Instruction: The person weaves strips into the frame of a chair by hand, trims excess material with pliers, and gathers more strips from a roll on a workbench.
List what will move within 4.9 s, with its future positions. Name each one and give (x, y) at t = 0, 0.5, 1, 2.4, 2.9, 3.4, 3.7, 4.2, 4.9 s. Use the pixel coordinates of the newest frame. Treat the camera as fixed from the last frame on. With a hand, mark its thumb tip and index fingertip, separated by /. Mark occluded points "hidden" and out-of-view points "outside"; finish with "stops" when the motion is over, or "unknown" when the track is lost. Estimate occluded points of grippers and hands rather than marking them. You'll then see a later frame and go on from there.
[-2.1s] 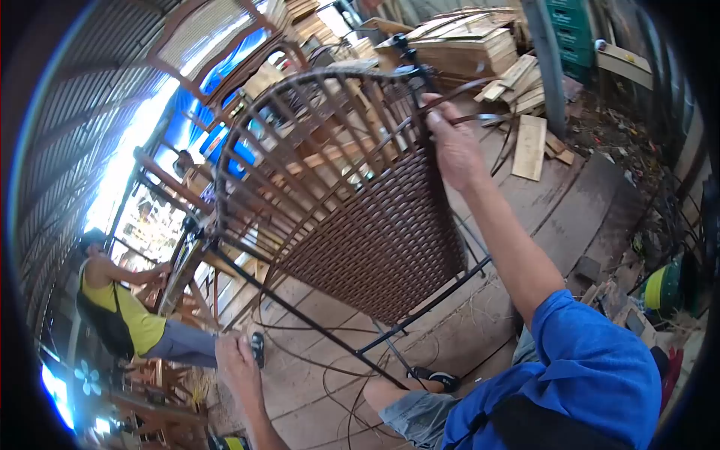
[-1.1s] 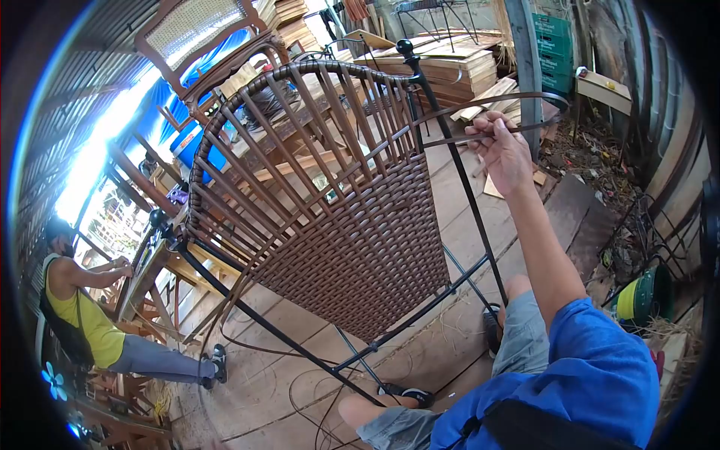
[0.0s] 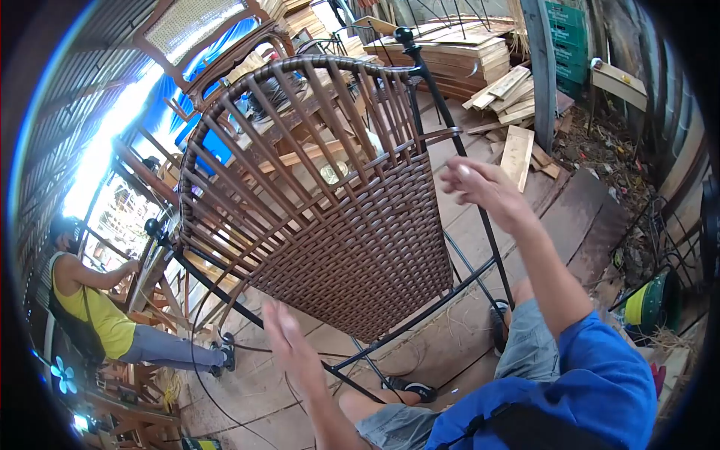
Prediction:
black metal chair with brown woven back: (354, 253) (354, 253) (354, 253) (354, 253) (354, 253) (358, 271) (376, 253) (395, 264) (325, 345)
long brown weaving strip: (338, 191) (351, 182) (343, 187) (323, 212) (336, 196) stops
left hand: (274, 323)/(274, 307) (242, 278)/(249, 265) (233, 275)/(225, 277) (207, 303)/(202, 294) (291, 258)/(284, 231) (205, 175)/(170, 158) (246, 94)/(210, 95) (224, 72)/(236, 78) (197, 404)/(180, 386)
right hand: (464, 162)/(450, 162) (447, 134)/(432, 140) (443, 149)/(432, 140) (420, 160)/(414, 143) (374, 191)/(342, 188) (393, 40)/(383, 27) (428, 30)/(423, 27) (517, 266)/(503, 215) (430, 184)/(431, 171)

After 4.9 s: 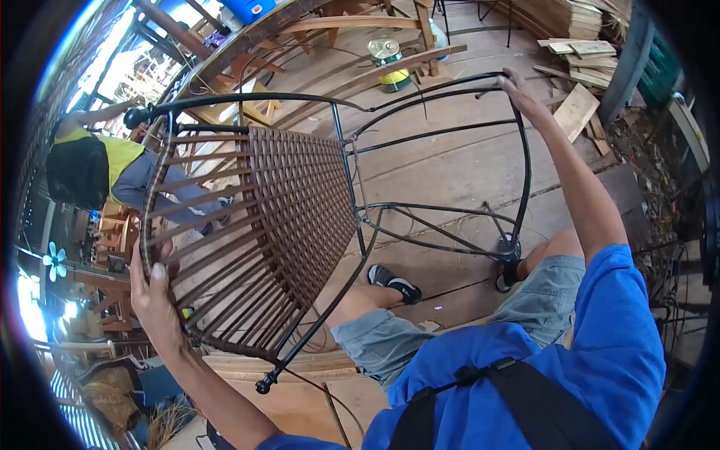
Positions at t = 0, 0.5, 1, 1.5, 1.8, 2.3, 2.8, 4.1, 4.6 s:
black metal chair with brown woven back: (332, 208) (313, 174) (312, 143) (361, 127) (390, 122) (407, 111) (403, 106) (403, 121) (403, 121)
long brown weaving strip: (259, 225) (259, 225) (259, 225) (259, 225) (259, 225) (259, 225) (259, 225) (523, 73) (542, 78)
left hand: (156, 259)/(144, 236) (141, 180)/(130, 174) (371, 259)/(375, 259) (351, 277)/(358, 283) (367, 277)/(373, 286) (391, 273)/(394, 287) (384, 278)/(388, 288) (432, 67)/(417, 38) (432, 68)/(416, 40)
right hand: (501, 77)/(503, 68) (489, 84)/(494, 84) (477, 84)/(494, 88) (534, 184)/(535, 197) (547, 218)/(544, 234) (559, 218)/(554, 230) (552, 233)/(548, 242) (553, 91)/(550, 101) (594, 125)/(596, 126)

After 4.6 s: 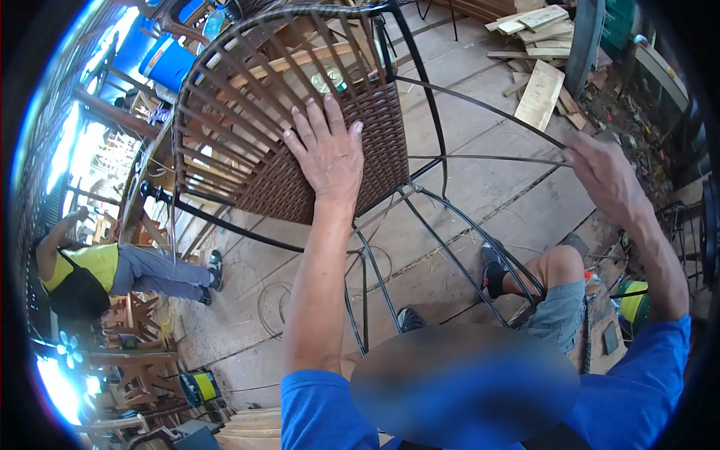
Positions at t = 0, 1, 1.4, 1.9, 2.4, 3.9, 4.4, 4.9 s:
long brown weaving strip: (495, 109) (473, 293) (439, 204) (400, 77) (389, 80) (397, 65) (349, 78) (323, 90)
left hand: (358, 125)/(328, 99) (453, 337)/(445, 335) (415, 262)/(401, 258) (379, 77)/(367, 57) (371, 96)/(345, 62) (322, 89)/(314, 103) (282, 125)/(263, 136) (254, 156)/(238, 167)
right hand: (574, 154)/(575, 152) (514, 294)/(515, 286) (503, 239)/(492, 225) (451, 92)/(440, 86) (433, 80)/(421, 74) (485, 55)/(475, 47) (448, 39)/(445, 33) (433, 40)/(429, 34)

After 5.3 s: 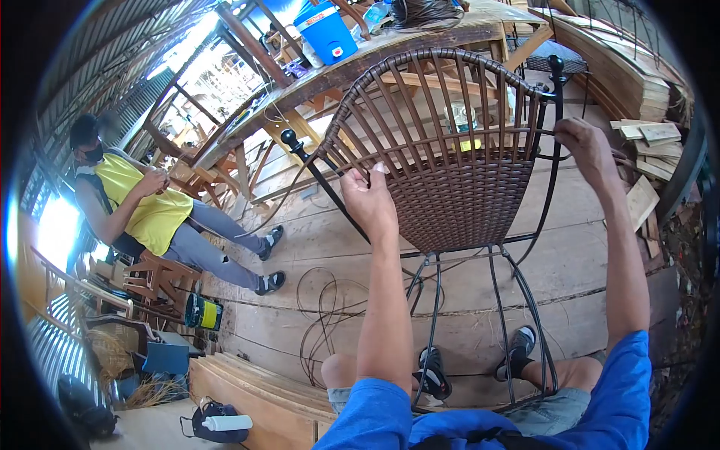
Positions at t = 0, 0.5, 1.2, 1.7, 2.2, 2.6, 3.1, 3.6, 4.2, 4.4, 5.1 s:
long brown weaving strip: (456, 136) (437, 154) (440, 155) (438, 156) (452, 154) (452, 156) (456, 159) (450, 159) (448, 161) (449, 161) (545, 157)
left hand: (376, 169)/(361, 171) (298, 227)/(295, 233) (283, 250)/(273, 232) (349, 205)/(340, 187) (361, 200)/(362, 212) (366, 199)/(361, 207) (361, 205)/(356, 212) (361, 207)/(352, 212) (410, 188)/(422, 165) (411, 190)/(421, 167) (362, 182)/(372, 178)
right hand: (562, 135)/(562, 129) (554, 156)/(558, 151) (540, 150)/(523, 154) (532, 152)/(540, 134) (541, 154)/(544, 151) (548, 152)/(551, 155) (547, 155)/(547, 152) (553, 159)/(553, 155) (479, 180)/(468, 153) (489, 179)/(482, 155) (552, 163)/(557, 167)

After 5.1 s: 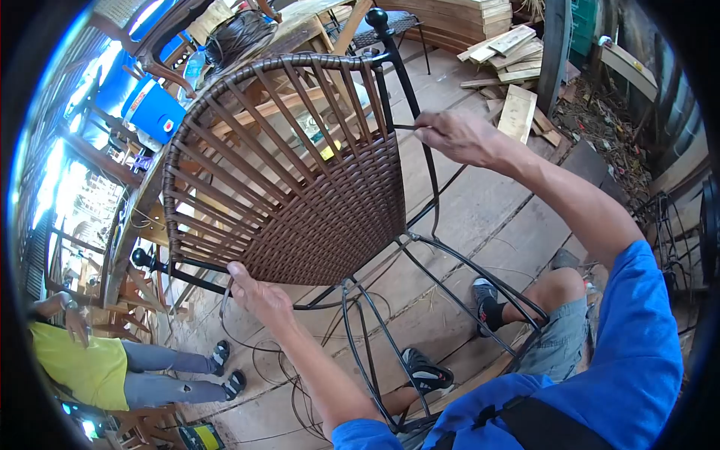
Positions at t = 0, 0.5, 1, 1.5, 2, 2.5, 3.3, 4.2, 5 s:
long brown weaving strip: (405, 127) (493, 131) (536, 185) (537, 110) (483, 106) (485, 162) (440, 156) (506, 177) (449, 236)
left hand: (228, 266)/(240, 252) (232, 264)/(243, 250) (519, 248)/(486, 214) (288, 357)/(289, 354) (374, 288)/(338, 272) (523, 225)/(487, 212) (239, 379)/(242, 365) (386, 254)/(366, 252) (437, 293)/(420, 298)
right hand: (416, 130)/(423, 129) (607, 161)/(603, 157) (637, 170)/(632, 164) (657, 112)/(654, 108) (641, 107)/(626, 97) (585, 165)/(567, 118) (664, 90)/(658, 85) (607, 115)/(603, 96) (519, 222)/(507, 213)

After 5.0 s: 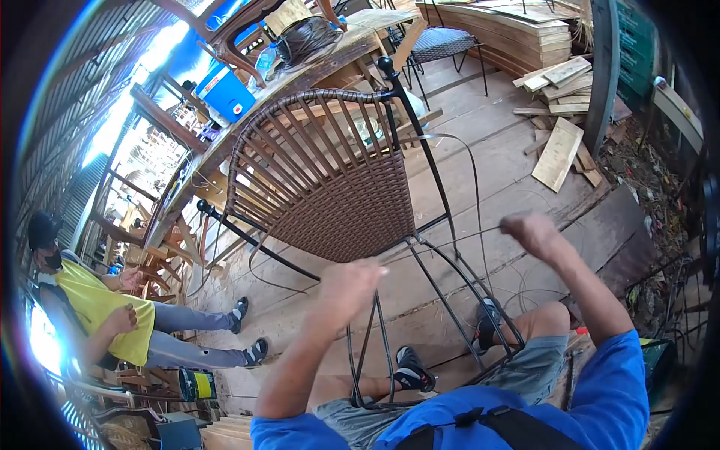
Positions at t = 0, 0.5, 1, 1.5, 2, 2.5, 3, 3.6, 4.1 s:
long brown weaving strip: (444, 244) (431, 240) (401, 144) (417, 148) (406, 149) (393, 155) stops
left hand: (399, 276)/(390, 279) (410, 242)/(401, 246) (369, 148)/(361, 129) (336, 170)/(333, 169) (343, 170)/(338, 171) (346, 212)/(344, 211) (389, 199)/(384, 190) (348, 244)/(331, 235) (297, 239)/(297, 233)
right hand: (498, 242)/(489, 232) (449, 233)/(443, 228) (436, 159)/(428, 151) (424, 178)/(423, 162) (403, 177)/(396, 170) (404, 176)/(393, 171) (404, 177)/(395, 170) (411, 180)/(401, 174) (404, 175)/(399, 163)

